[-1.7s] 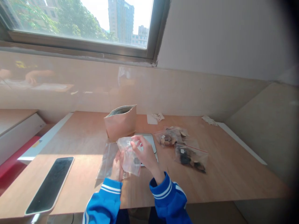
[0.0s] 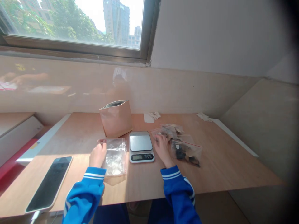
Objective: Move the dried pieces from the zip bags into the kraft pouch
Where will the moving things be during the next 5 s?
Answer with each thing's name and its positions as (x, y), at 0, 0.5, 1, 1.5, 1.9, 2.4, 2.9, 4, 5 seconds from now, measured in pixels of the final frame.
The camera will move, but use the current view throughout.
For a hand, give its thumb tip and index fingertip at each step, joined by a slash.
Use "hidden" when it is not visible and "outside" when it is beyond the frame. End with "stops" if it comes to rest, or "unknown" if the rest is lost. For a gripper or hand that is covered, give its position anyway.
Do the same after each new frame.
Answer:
clear zip bag: (115, 157) (114, 158) (108, 156) stops
clear zip bag: (163, 136) (166, 135) (158, 151) (132, 153) (134, 159) (135, 161) (134, 161) (137, 151) (130, 150)
left hand: (105, 142)/(105, 142) (121, 156)/(120, 148) (136, 155)/(139, 154) (136, 151)/(138, 160) (132, 150)/(134, 163) (132, 150)/(134, 165) (134, 150)/(131, 165) (125, 150)/(132, 154) (123, 149)/(123, 145)
right hand: (155, 142)/(153, 138) (167, 137)/(165, 135) (170, 139)/(166, 139) (140, 147)/(142, 154) (136, 151)/(137, 161) (135, 152)/(137, 162) (134, 155)/(135, 163) (155, 146)/(154, 155) (128, 147)/(127, 147)

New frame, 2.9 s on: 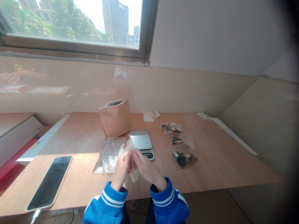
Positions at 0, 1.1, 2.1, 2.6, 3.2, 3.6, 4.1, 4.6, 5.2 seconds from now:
kraft paper pouch: (115, 118) (115, 118) (115, 118) (115, 118) (115, 118) (115, 118) (115, 118) (113, 120) (114, 125)
clear zip bag: (133, 160) (136, 150) (129, 149) (126, 148) (123, 148) (120, 149) stops
handful of dark and tan dried pieces: hidden (135, 150) (130, 149) (127, 149) (126, 145) (127, 141) (126, 111) (116, 105) (117, 115)
left hand: (133, 149)/(130, 164) (125, 149)/(132, 153) (122, 148)/(122, 144) (118, 146)/(119, 149) (117, 146)/(121, 144) (116, 148)/(123, 146) (114, 150)/(120, 146) stops
right hand: (133, 154)/(134, 162) (153, 145)/(153, 154) (127, 147)/(126, 146) (121, 154)/(123, 155) (122, 148)/(121, 144) (124, 140)/(122, 136) (126, 109)/(126, 104) (115, 106)/(112, 101) (114, 116)/(113, 115)

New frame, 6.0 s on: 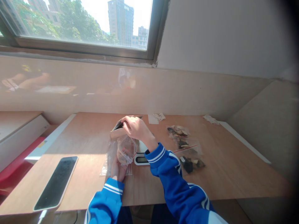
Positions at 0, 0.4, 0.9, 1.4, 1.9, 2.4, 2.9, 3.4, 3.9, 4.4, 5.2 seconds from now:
kraft paper pouch: (123, 129) (124, 130) (123, 130) (123, 130) (123, 130) (122, 128) (122, 118) (122, 118) (122, 118) (122, 118) (122, 122)
small bunch of tan dried pieces: hidden hidden hidden hidden hidden hidden (124, 156) (125, 154) (125, 148) (129, 121) (128, 109)
left hand: (121, 152)/(124, 146) (121, 152)/(124, 146) (121, 152)/(124, 147) (120, 152)/(124, 148) (120, 152)/(124, 148) (120, 151)/(124, 147) (120, 156)/(123, 146) (124, 158)/(123, 145) stops
right hand: (124, 123)/(122, 124) (127, 118)/(127, 124) (127, 125)/(128, 126) (120, 122)/(128, 127) (124, 118)/(128, 128) (125, 120)/(125, 124) (133, 146)/(128, 148) (127, 150)/(128, 152) (126, 153)/(128, 150) (128, 124)/(128, 118) (129, 108)/(126, 105)

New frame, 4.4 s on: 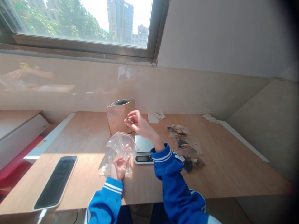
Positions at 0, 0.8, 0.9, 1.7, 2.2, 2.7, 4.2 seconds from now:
kraft paper pouch: (121, 118) (122, 122) (122, 123) (123, 127) (123, 126) (123, 125) (124, 121)
clear zip bag: (120, 149) (121, 150) (121, 150) (122, 150) (124, 148) (125, 146) (131, 156)
small bunch of tan dried pieces: (129, 120) (128, 108) (130, 111) (129, 119) (128, 117) (127, 114) hidden
left hand: (124, 157)/(122, 144) (123, 156)/(121, 143) (123, 157)/(121, 144) (124, 157)/(123, 144) (127, 155)/(127, 144) (125, 153)/(128, 144) (123, 143)/(125, 142)
right hand: (128, 123)/(128, 117) (129, 107)/(126, 104) (131, 107)/(128, 105) (126, 119)/(124, 117) (126, 120)/(125, 113) (126, 115)/(128, 112) (142, 134)/(136, 135)

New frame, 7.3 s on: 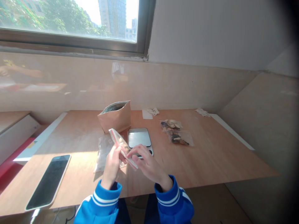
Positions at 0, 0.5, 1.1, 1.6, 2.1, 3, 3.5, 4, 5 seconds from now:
clear zip bag: (123, 149) (132, 156) (131, 158) (134, 150) (127, 148) (124, 148) (122, 150) (118, 149) (117, 146)
handful of dark and tan dried pieces: hidden hidden hidden (134, 150) (126, 149) hidden hidden (120, 142) (120, 103)
left hand: (122, 146)/(125, 150) (130, 150)/(132, 156) (131, 153)/(131, 160) (106, 147)/(118, 158) (115, 147)/(125, 140) unknown
right hand: (132, 157)/(129, 158) (133, 155)/(136, 161) (135, 157)/(139, 163) (150, 141)/(149, 151) (141, 143)/(142, 151) (122, 150)/(119, 139) (116, 154)/(117, 146) (117, 147)/(116, 139) (120, 104)/(116, 100)

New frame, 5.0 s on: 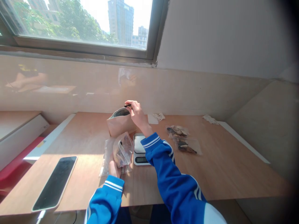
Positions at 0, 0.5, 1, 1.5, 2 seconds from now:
handful of dark and tan dried pieces: (128, 106) (129, 118) hidden hidden hidden
right hand: (128, 108)/(124, 104) (128, 120)/(124, 117) (132, 122)/(127, 119) (125, 151)/(123, 151) (125, 148)/(123, 147)

